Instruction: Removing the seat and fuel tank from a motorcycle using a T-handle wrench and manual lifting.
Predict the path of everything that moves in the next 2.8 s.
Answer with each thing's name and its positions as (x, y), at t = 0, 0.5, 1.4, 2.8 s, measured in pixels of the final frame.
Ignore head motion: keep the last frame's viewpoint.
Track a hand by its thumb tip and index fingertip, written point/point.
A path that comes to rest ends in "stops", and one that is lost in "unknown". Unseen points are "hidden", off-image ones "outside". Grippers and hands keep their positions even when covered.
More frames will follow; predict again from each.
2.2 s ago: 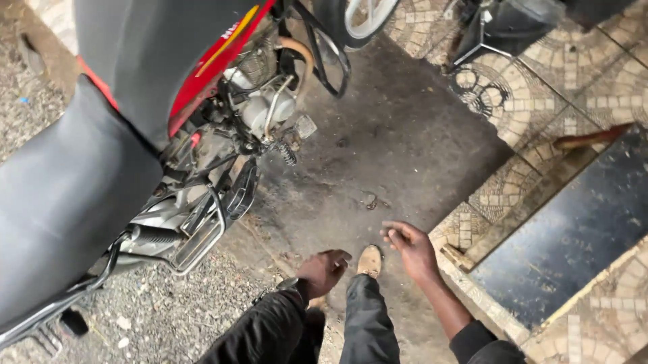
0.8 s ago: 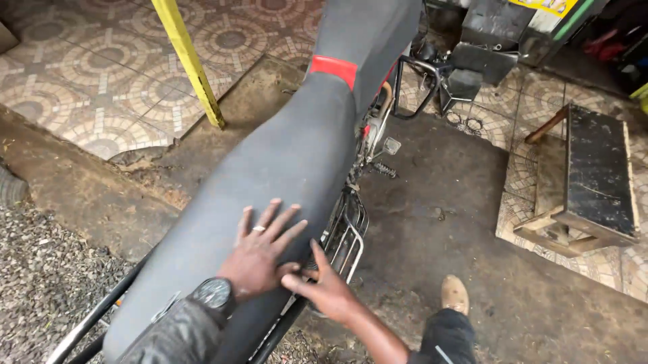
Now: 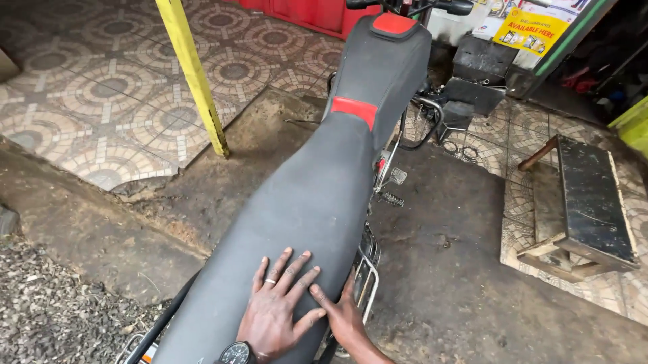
dark grey motorcycle seat: (289, 238) (289, 238) (311, 212) (324, 204)
left hand: (324, 309)/(319, 267) (309, 297)/(310, 264) (258, 194)/(256, 196) (284, 155)/(279, 155)
right hand: (315, 285)/(347, 261) (318, 287)/(353, 264) (348, 240)/(360, 239) (382, 172)/(377, 184)

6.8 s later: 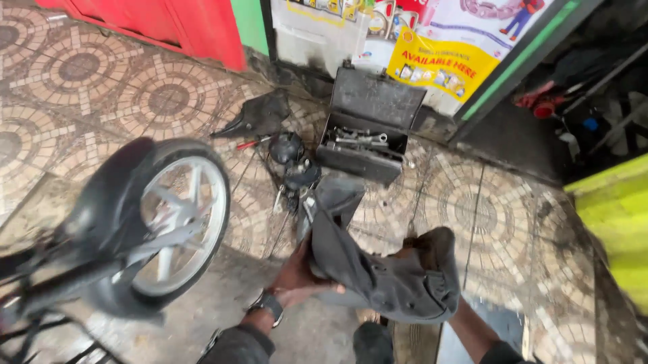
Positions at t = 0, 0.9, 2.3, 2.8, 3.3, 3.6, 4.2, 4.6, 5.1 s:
dark grey motorcycle seat: (380, 268) (371, 178) (378, 161) (363, 179) stops
metal T-handle socket wrench: (308, 214) (308, 214) (308, 214) (316, 229) (305, 226) (292, 227) (250, 312) outside outside
left hand: (348, 290)/(315, 227) (351, 180)/(335, 152) (327, 263)/(324, 251) (306, 296)/(307, 281) (305, 288)/(306, 275) (307, 283)/(306, 269) (260, 340)/(265, 312) outside outside

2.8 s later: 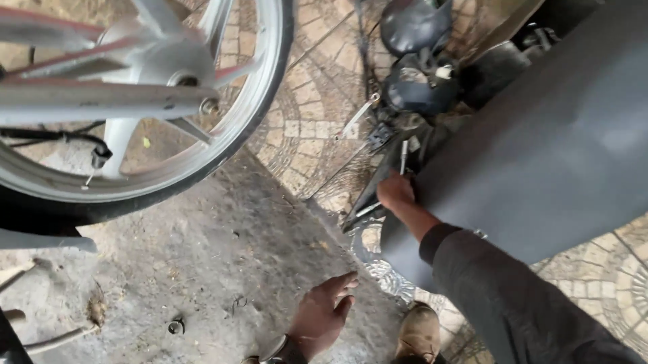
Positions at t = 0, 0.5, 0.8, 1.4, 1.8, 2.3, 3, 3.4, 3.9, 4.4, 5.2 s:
left hand: (349, 298)/(359, 272) (354, 288)/(364, 264) (368, 298)/(376, 270) unknown
right hand: (384, 181)/(390, 183) (396, 173)/(396, 155) (411, 183)/(392, 166) outside unknown

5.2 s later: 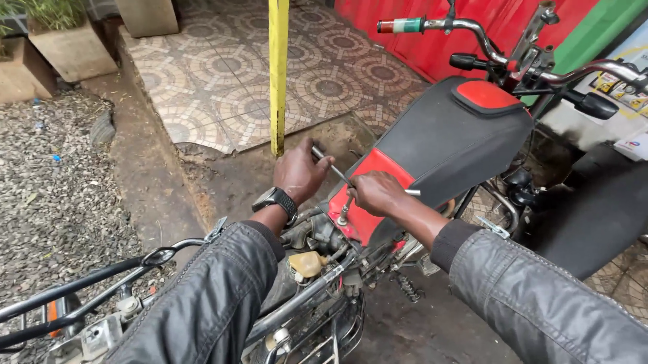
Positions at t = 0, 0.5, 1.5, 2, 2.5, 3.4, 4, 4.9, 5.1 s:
left hand: (334, 161)/(324, 153) (328, 161)/(328, 155) (349, 184)/(335, 179) (349, 185)/(334, 179) (347, 185)/(334, 182) (347, 186)/(343, 189) (358, 191)/(359, 200) (349, 212)/(343, 210) (348, 210)/(343, 209)
right hand: (354, 192)/(363, 199) (352, 190)/(364, 192) (364, 175)/(384, 190) (364, 176)/(384, 190) (361, 173)/(381, 184) (346, 162)/(358, 167) (342, 183)/(349, 186) (342, 189)/(338, 184) (345, 192)/(326, 183)

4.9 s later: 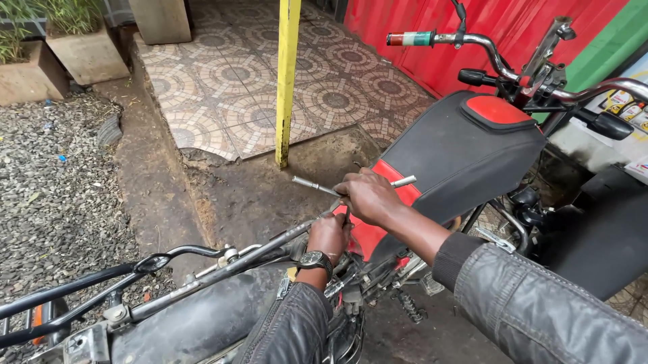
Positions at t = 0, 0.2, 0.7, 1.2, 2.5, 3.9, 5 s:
right hand: (343, 203)/(339, 198) (346, 206)/(326, 196) (336, 207)/(355, 192) (354, 200)/(344, 199) (359, 196)/(347, 202) (352, 201)/(343, 203) (360, 185)/(345, 188)

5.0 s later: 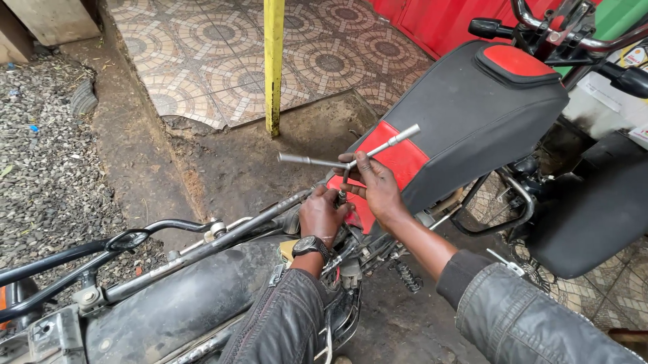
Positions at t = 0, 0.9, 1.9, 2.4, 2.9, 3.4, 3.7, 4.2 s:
left hand: (350, 207)/(340, 201) (350, 207)/(339, 202) (350, 208)/(340, 202) (343, 179)/(343, 181) (347, 177)/(344, 187) (348, 181)/(341, 191) (347, 182)/(339, 193) (346, 186)/(340, 194)
right hand: (360, 153)/(343, 156) (337, 177)/(349, 153) (338, 170)/(337, 170) (365, 165)/(342, 185) (382, 157)/(384, 165) (326, 162)/(314, 169) (360, 176)/(361, 188) (340, 157)/(327, 163)

